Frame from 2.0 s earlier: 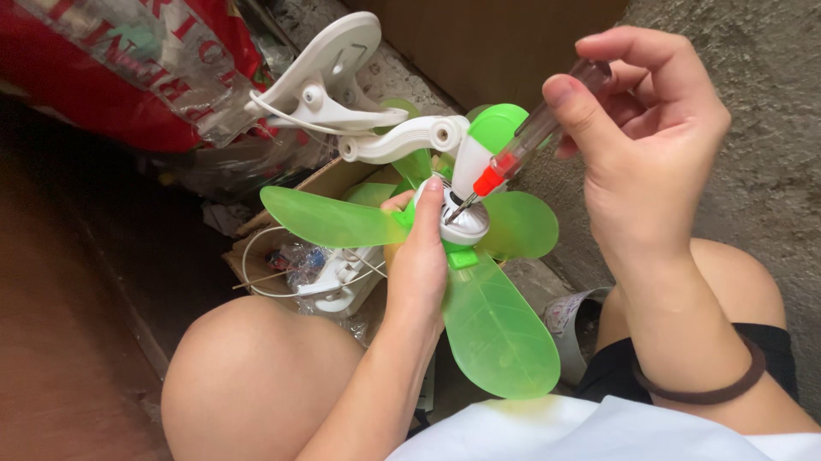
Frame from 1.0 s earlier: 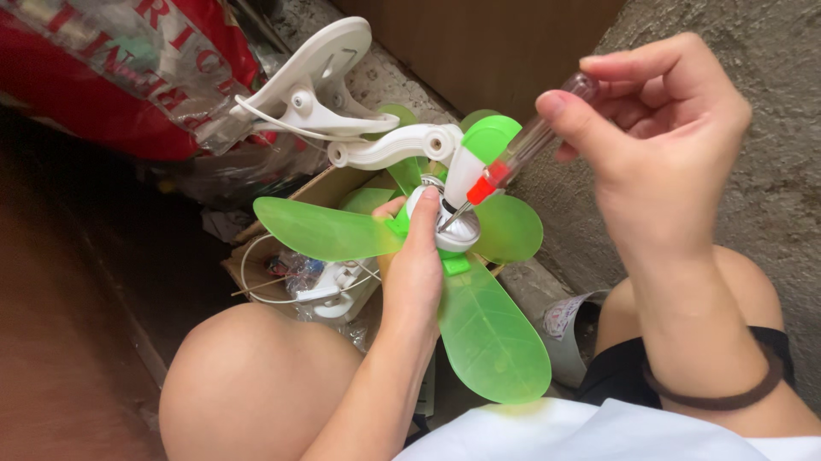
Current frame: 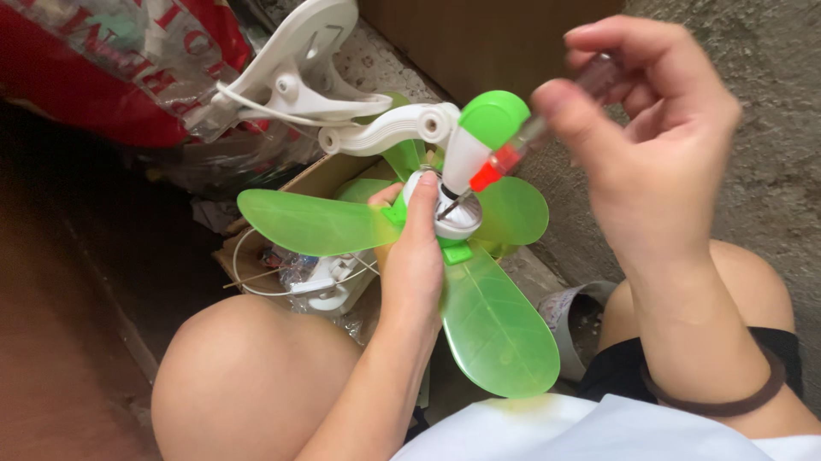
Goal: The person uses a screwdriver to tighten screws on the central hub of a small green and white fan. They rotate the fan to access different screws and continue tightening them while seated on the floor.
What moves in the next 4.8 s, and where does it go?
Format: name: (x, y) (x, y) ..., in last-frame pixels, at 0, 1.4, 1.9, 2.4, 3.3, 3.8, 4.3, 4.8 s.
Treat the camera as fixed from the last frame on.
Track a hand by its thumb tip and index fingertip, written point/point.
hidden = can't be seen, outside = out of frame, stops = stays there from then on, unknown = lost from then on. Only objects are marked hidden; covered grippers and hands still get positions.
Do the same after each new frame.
right hand: (552, 99)/(582, 44) (546, 106)/(602, 23) (536, 108)/(592, 18) (538, 107)/(630, 24) (580, 85)/(611, 55) (571, 87)/(578, 43) (552, 107)/(566, 77) (565, 110)/(574, 74)

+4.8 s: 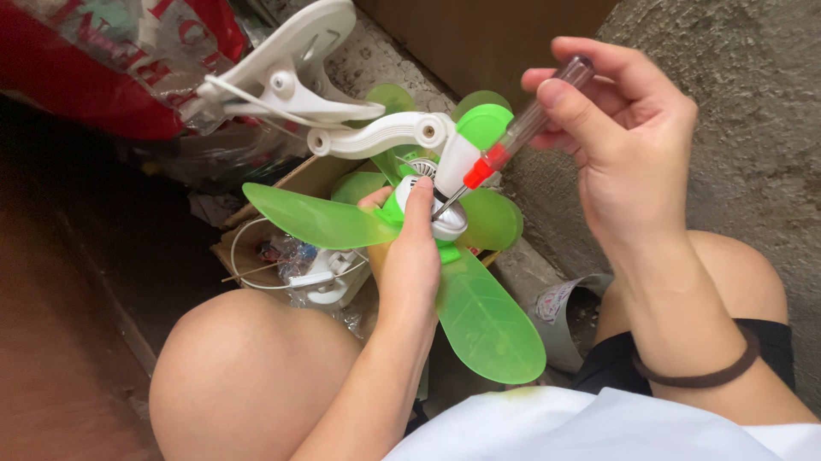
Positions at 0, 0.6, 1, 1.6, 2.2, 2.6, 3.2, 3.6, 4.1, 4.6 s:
green and white clip fan: (431, 211) (433, 210) (434, 212) (438, 208) (431, 204) (406, 186) (367, 163) (368, 163) (375, 165) (403, 167)
clear-handled screwdriver with red collar: (511, 141) (520, 140) (524, 145) (529, 134) (559, 109) (588, 94) (533, 126) (509, 149) (518, 153) (513, 266)
left hand: (422, 182)/(401, 187) (428, 182)/(401, 184) (429, 182)/(402, 184) (428, 179)/(405, 179) (401, 175)/(406, 184) (363, 173)/(411, 155) (339, 166)/(390, 138) (334, 167)/(377, 142) (342, 172)/(390, 147) (363, 162)/(421, 159)
right hand: (560, 100)/(569, 63) (567, 94)/(574, 36) (545, 101)/(565, 78) (552, 108)/(577, 26) (610, 69)/(631, 22) (666, 53)/(661, 32) (577, 91)/(594, 56) (524, 126)/(557, 56) (561, 105)/(597, 35) (452, 199)/(447, 147)

